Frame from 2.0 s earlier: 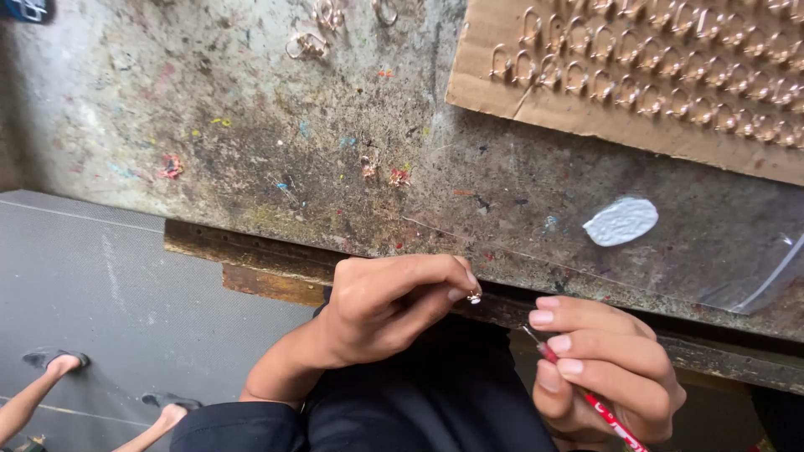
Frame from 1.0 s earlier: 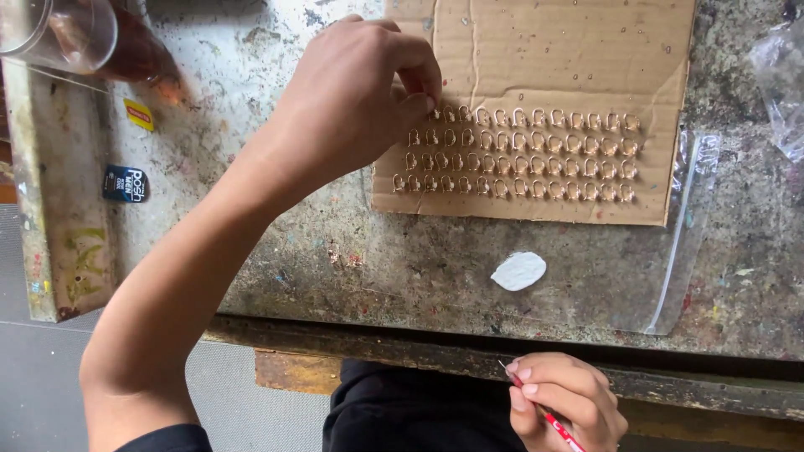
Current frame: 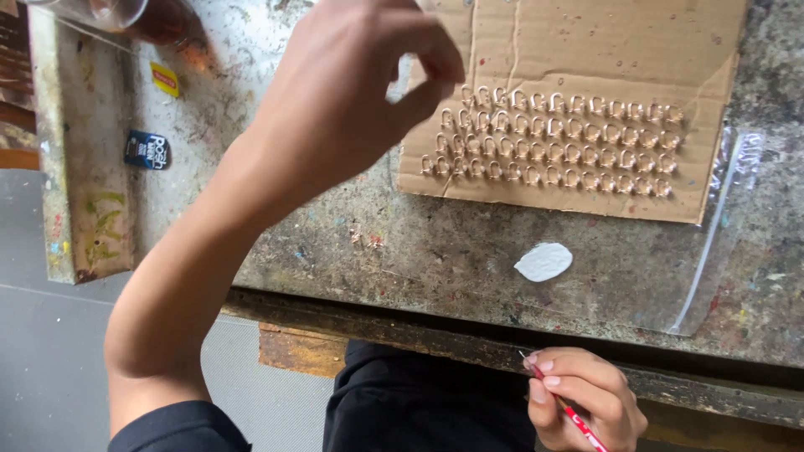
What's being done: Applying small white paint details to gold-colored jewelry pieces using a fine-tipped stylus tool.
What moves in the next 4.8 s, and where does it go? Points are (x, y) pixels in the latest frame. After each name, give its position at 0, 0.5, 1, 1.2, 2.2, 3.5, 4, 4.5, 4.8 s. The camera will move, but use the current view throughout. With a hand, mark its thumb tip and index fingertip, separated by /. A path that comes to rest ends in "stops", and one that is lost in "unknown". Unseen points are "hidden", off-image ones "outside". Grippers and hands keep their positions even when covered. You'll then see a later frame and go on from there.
red fine-tipped stylus: (565, 407) (562, 405) (602, 355) (589, 335) (574, 320) (592, 340) (518, 366) (506, 359) (503, 360)
gold earring: (356, 234) (352, 241) hidden hidden (447, 336) (445, 325) stops
left hand: (445, 77)/(453, 89) (344, 239)/(343, 232) (450, 354)/(452, 355) (439, 337)/(450, 338) (440, 327)/(438, 329) (438, 316)/(431, 316) (434, 310)/(430, 303) stops
right hand: (538, 379)/(550, 381) (535, 378)/(550, 382) (572, 322)/(592, 333) (567, 296)/(579, 314) (555, 292)/(563, 310) (572, 318)/(606, 332) (468, 337)/(484, 337) (465, 332)/(478, 331) (462, 334)/(475, 335)

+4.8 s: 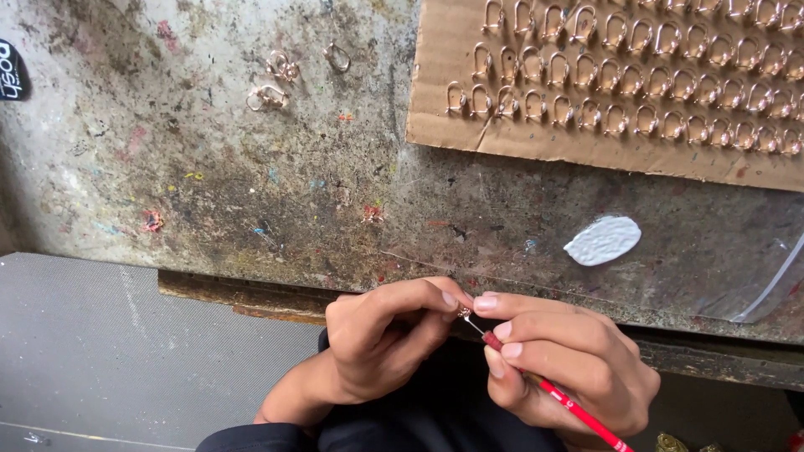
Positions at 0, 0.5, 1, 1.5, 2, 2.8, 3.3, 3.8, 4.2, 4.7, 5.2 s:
red fine-tipped stylus: (550, 388) (549, 388) (549, 385) (549, 383) (550, 383) (538, 385) stops

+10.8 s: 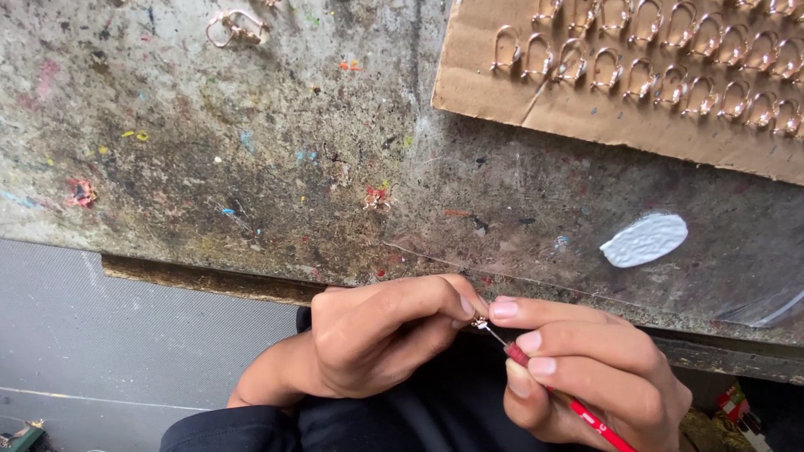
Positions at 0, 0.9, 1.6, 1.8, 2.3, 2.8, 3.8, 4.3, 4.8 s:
red fine-tipped stylus: (570, 402) (573, 402) outside outside outside outside (655, 448) (665, 442) (766, 384)
gold earring: (479, 323) (479, 323) (491, 340) (530, 414) outside outside outside stops
gold earring: (376, 198) (376, 198) (376, 198) (376, 198) (376, 198) (376, 198) (376, 198) (376, 198) (440, 287)
left hand: (450, 326)/(460, 303) (449, 324)/(458, 304) (471, 335)/(486, 334) (516, 413)/(531, 416) outside outside (606, 91)/(589, 47) (347, 237)/(395, 250) (486, 369)/(505, 385)
right hand: (513, 363)/(546, 366) (515, 366)/(547, 366) (575, 436)/(600, 432) outside/(634, 442) (627, 429)/(626, 423) (621, 423)/(627, 421) (618, 409)/(636, 408) (649, 407)/(651, 402) (747, 325)/(766, 362)

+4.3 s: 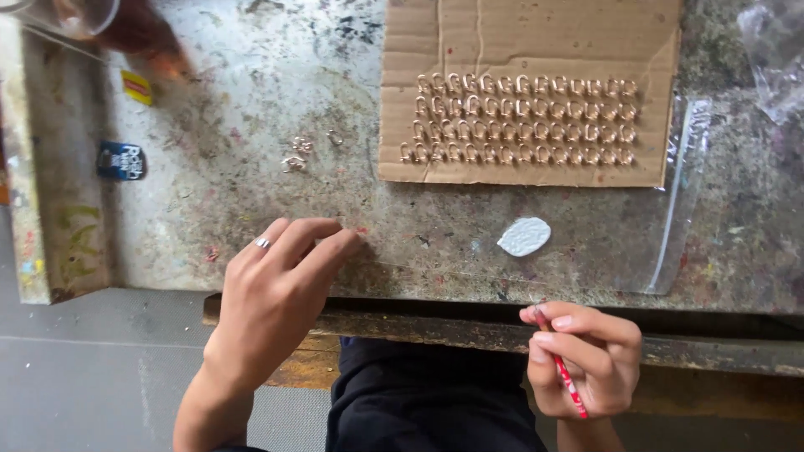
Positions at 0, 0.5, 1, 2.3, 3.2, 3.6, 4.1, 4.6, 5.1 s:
red fine-tipped stylus: (560, 364) (591, 300) (588, 292) (590, 297) (504, 331) (499, 331) stops
gold earring: (359, 232) (406, 287) (452, 341) (442, 318) stops
left hand: (332, 234)/(354, 238) (438, 335)/(447, 339) (447, 333)/(450, 330) (438, 305)/(434, 301) (428, 294)/(426, 287) (427, 297)/(422, 288) stops
right hand: (544, 341)/(545, 338) (570, 268)/(584, 285) (567, 266)/(578, 278) (575, 282)/(602, 294) (465, 310)/(477, 309) (462, 315)/(474, 309) stops

